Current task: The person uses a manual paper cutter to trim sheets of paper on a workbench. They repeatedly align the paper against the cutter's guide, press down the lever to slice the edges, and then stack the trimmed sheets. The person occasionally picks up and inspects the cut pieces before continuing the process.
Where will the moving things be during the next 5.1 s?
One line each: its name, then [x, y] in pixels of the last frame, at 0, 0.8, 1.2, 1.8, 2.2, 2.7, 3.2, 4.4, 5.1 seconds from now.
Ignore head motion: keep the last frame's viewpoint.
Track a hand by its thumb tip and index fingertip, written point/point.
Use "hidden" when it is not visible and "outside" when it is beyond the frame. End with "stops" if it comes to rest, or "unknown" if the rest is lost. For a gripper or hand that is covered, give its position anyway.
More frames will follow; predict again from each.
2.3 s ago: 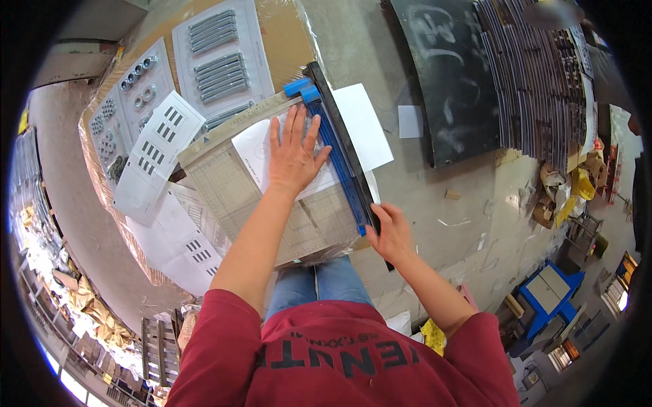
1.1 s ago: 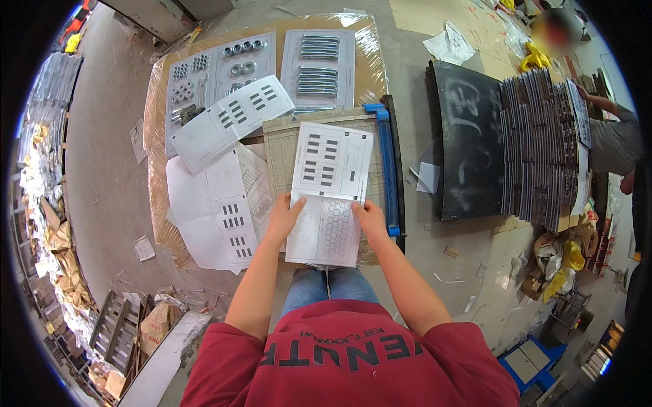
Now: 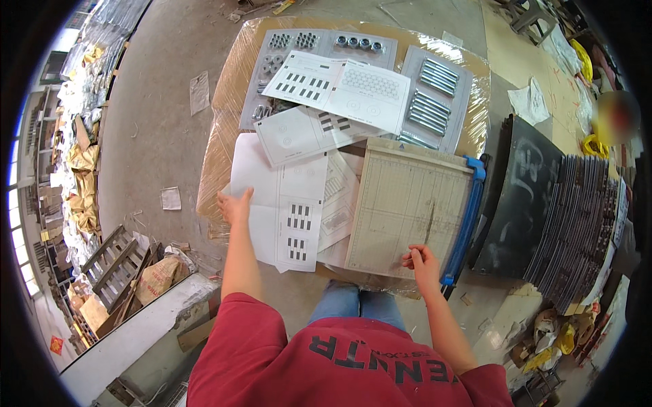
large white sheet with black bars: [277, 201] [238, 242] [266, 271] [382, 227] [384, 240] [380, 297] [383, 245] [383, 238] hidden
paper cutter with blue guard and black lever: [413, 212] [413, 212] [413, 212] [404, 209] [406, 215] [411, 276] [400, 211] [392, 212] [435, 235]
left hand: [248, 191]/[221, 192] [212, 269]/[208, 266] [215, 280]/[218, 271] [376, 182]/[370, 163] [363, 197]/[347, 183] [368, 255]/[356, 240] [351, 195]/[341, 180] [412, 248]/[420, 220] unknown
right hand: [415, 250]/[410, 248] [376, 263]/[372, 262] [405, 256]/[403, 252] [444, 260]/[453, 261] [439, 276]/[447, 280] [427, 340]/[435, 345] [429, 280]/[437, 282] [419, 285]/[430, 281] [484, 322]/[481, 307]

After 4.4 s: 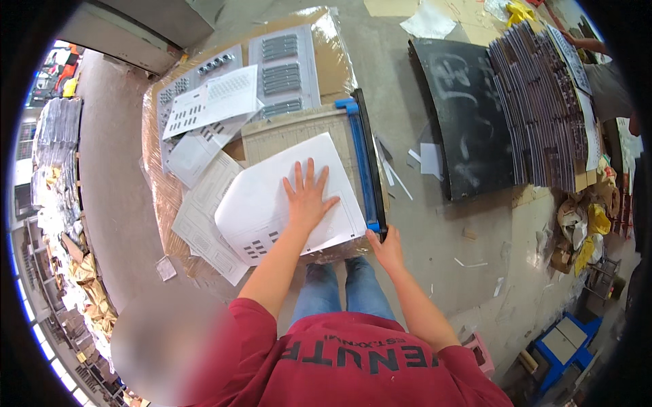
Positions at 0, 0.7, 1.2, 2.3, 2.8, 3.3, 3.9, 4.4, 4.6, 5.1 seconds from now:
large white sheet with black bars: [288, 198] hidden hidden [307, 169] [301, 173] stops
paper cutter with blue guard and black lever: [311, 178] [312, 163] [317, 172] stops
right hand: [368, 233]/[385, 225] [412, 225]/[409, 213] [398, 183]/[394, 181] [398, 254]/[408, 237] [423, 267]/[423, 259] [419, 256]/[415, 250] [419, 260]/[415, 256] [415, 261]/[411, 258] [418, 268]/[413, 266] [415, 264]/[410, 261]

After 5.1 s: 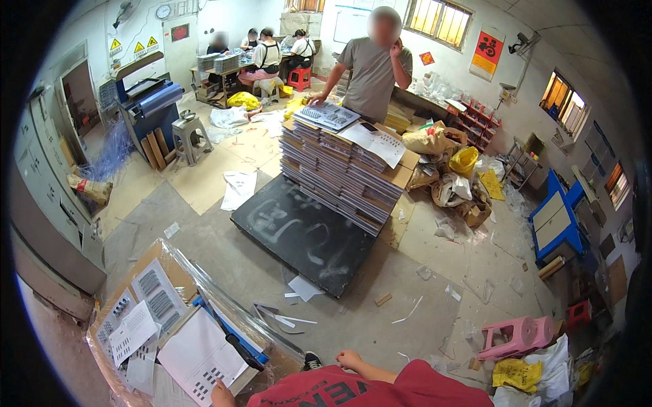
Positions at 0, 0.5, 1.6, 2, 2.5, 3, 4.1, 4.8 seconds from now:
left hand: [220, 384]/[218, 383] outside [336, 352]/[333, 364] [372, 271]/[370, 287] [364, 236]/[370, 249] [393, 279]/[400, 284] [407, 237]/[417, 240] [407, 259]/[410, 268]
right hand: [339, 359]/[336, 360] [351, 350]/[349, 352] [451, 304]/[448, 307] [441, 256]/[439, 258] [435, 221]/[434, 224] [380, 161]/[377, 162] [340, 134]/[340, 131] [338, 135]/[337, 132]

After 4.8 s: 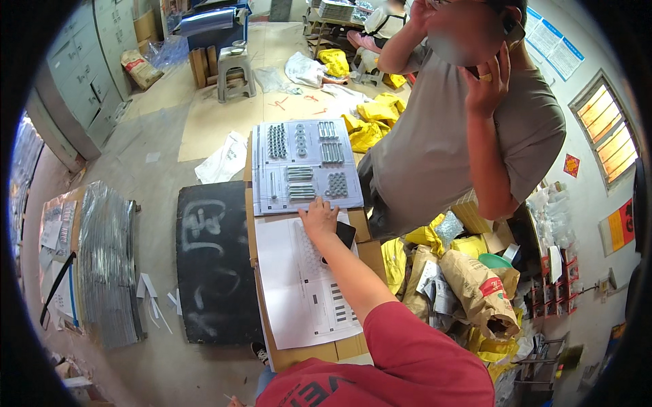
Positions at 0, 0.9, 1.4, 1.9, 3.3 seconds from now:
skin-packed card of bolts and nuts: [304, 165] [304, 165] [304, 165] [304, 165] [305, 144]
left hand: [237, 396]/[238, 399] [240, 392]/[244, 400] [239, 393]/[246, 402] [239, 395]/[245, 405] outside
right hand: [300, 210]/[315, 202] [309, 213]/[324, 204] [309, 212]/[324, 205] [308, 212]/[323, 205] [323, 158]/[325, 154]

